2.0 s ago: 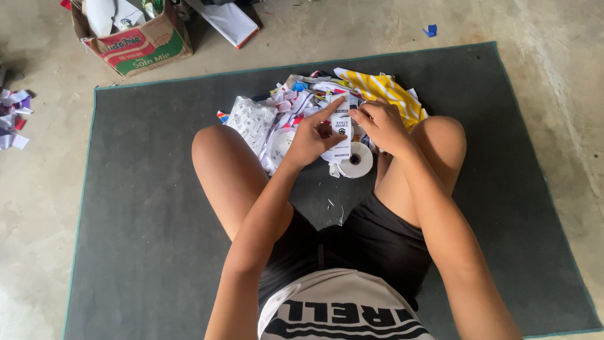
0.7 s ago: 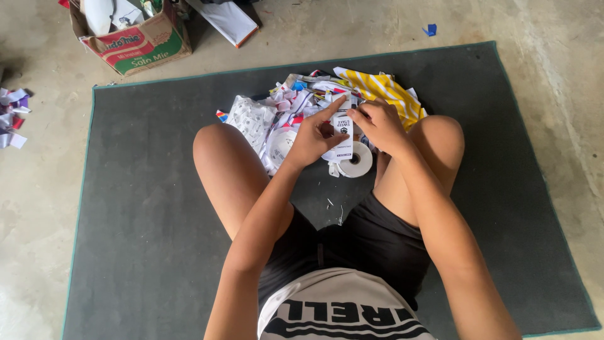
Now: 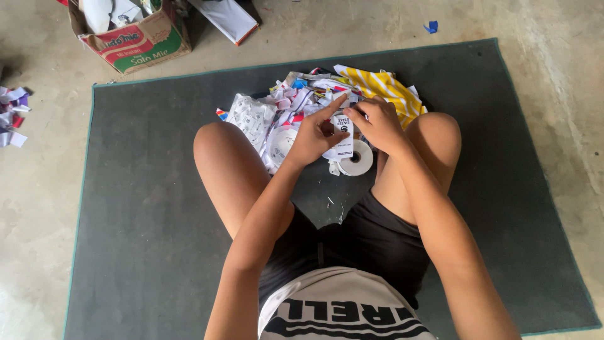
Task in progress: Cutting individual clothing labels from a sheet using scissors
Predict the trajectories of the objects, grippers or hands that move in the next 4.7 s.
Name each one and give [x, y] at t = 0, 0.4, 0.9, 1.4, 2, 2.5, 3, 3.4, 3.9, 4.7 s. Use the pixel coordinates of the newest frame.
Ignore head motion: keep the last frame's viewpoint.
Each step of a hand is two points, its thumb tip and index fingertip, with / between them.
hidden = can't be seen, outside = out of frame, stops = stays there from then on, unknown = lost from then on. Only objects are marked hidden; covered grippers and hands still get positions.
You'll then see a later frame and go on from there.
small thread snips: [357, 110] [360, 108] [369, 111] [372, 107] [373, 97] [393, 101] [392, 101] [383, 90] [389, 94] [348, 121]
white printed label strip: [343, 126] [342, 124] [343, 121] [343, 121] [350, 111] [359, 105] [362, 105] [352, 99] [356, 102] [325, 114]
left hand: [345, 135]/[345, 99] [344, 134]/[342, 96] [348, 135]/[345, 90] [345, 134]/[346, 105] [347, 127]/[347, 99] [286, 131]/[284, 126] [285, 143]/[287, 140] [275, 147]/[275, 145] [273, 144]/[258, 138] [324, 106]/[318, 80]
right hand: [346, 109]/[354, 117] [348, 106]/[357, 116] [350, 119]/[351, 114] [351, 116]/[354, 114] [353, 104]/[366, 118] [375, 86]/[384, 98] [374, 85]/[386, 95] [359, 95]/[366, 99] [363, 100]/[367, 100] [332, 134]/[341, 133]

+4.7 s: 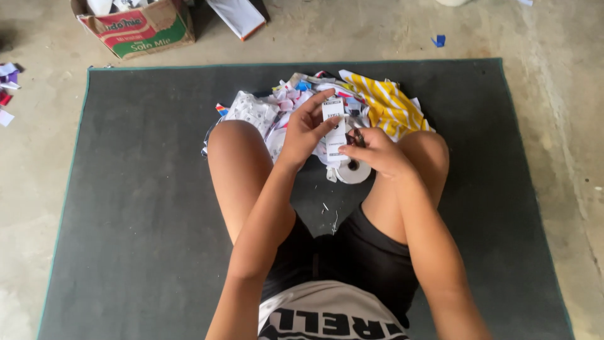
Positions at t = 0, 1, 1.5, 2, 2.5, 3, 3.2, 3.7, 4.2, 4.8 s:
small thread snips: [357, 138] [370, 127] stops
white printed label strip: [334, 128] [349, 141] stops
left hand: [334, 120]/[329, 94] [355, 142]/[356, 111] stops
right hand: [339, 150]/[349, 150] [368, 121]/[370, 136] [364, 122]/[368, 137] stops

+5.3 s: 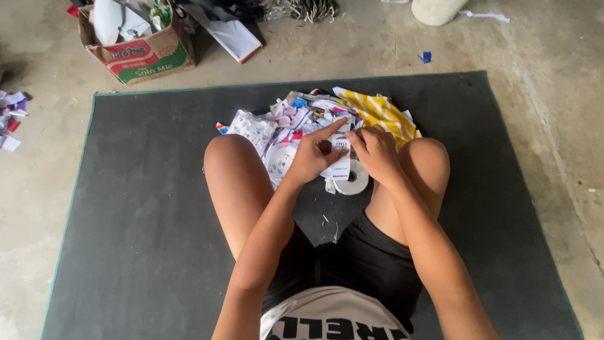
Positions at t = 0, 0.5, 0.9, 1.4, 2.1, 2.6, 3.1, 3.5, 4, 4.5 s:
small thread snips: [357, 135] [355, 135] [355, 136] [376, 129] [392, 126] [382, 122] [381, 118] [380, 117] [365, 125] [381, 121]
white printed label strip: [340, 150] [339, 151] [341, 151] [342, 149] [367, 128] [359, 128] [357, 124] [353, 126] [344, 129] [354, 124]
left hand: [345, 153]/[344, 123] [344, 154]/[344, 124] [347, 156]/[347, 125] [350, 156]/[350, 120] [307, 140]/[307, 131] [272, 150]/[273, 152] [268, 167]/[257, 169] [276, 166]/[260, 163] [302, 180]/[285, 164] [308, 175]/[290, 155]
right hand: [346, 133]/[358, 143] [346, 133]/[358, 146] [344, 136]/[356, 145] [370, 123]/[360, 134] [371, 127]/[380, 133] [363, 127]/[370, 133] [361, 124]/[369, 129] [360, 123]/[368, 125] [345, 131]/[353, 135] [359, 127]/[363, 128]

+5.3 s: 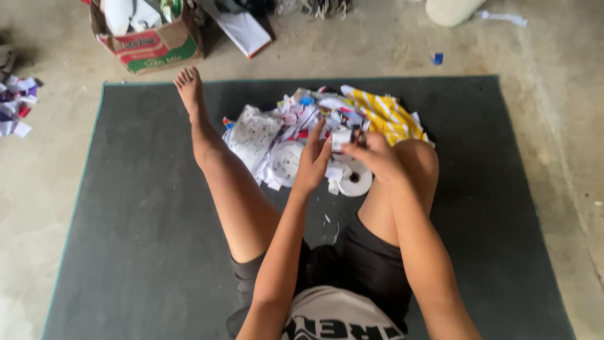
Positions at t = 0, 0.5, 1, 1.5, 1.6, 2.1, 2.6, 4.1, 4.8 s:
small thread snips: [360, 138] [365, 162] [376, 170] [383, 158] [385, 155] [375, 147] [372, 156] [361, 164] [361, 163]
white printed label strip: [342, 141] [346, 155] [352, 164] [342, 173] [342, 174] [340, 168] [339, 174] [345, 176] [345, 175]
left hand: [330, 138]/[324, 118] [336, 154]/[330, 126] [351, 159]/[346, 138] [342, 179]/[335, 142] [346, 182]/[335, 137] [337, 175]/[330, 140] [344, 179]/[337, 145] [350, 182]/[341, 145] [350, 182]/[340, 145]
right hand: [338, 146]/[350, 150] [347, 174]/[359, 172] [361, 182]/[370, 180] [381, 142]/[380, 164] [386, 135]/[382, 162] [359, 159]/[372, 153] [365, 157]/[379, 159] [365, 158]/[369, 168] [365, 159]/[369, 166]

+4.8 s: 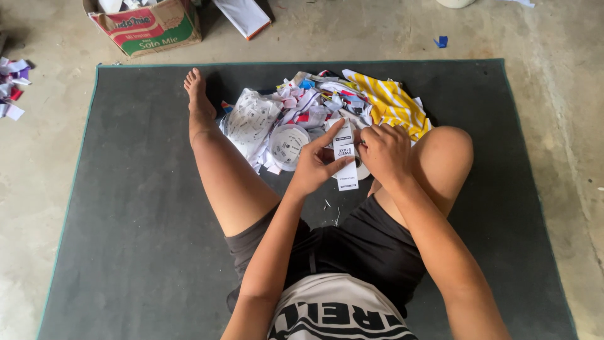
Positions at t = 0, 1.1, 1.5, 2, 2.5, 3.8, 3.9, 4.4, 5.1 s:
small thread snips: [361, 142] [359, 143] [358, 142] [359, 143] [359, 143] [397, 117] [399, 116] [397, 110] [394, 113]
white printed label strip: [344, 154] [345, 155] [345, 154] [346, 155] [347, 155] [366, 126] [366, 126] [358, 125] [360, 125]
single white clothing label: hidden hidden hidden hidden hidden [322, 171] [301, 171] [281, 173] [275, 156]
left hand: [349, 161]/[340, 123] [349, 162]/[340, 124] [349, 161]/[339, 123] [349, 162]/[340, 124] [349, 162]/[341, 124] [324, 159]/[306, 124] [297, 157]/[282, 141] [280, 161]/[279, 161] [286, 153]/[277, 149]
right hand: [365, 138]/[370, 145] [364, 139]/[366, 145] [363, 139]/[366, 145] [363, 140]/[365, 145] [362, 140]/[366, 146] [373, 123]/[374, 121] [376, 122]/[377, 120] [372, 114]/[375, 116] [368, 117]/[372, 119]

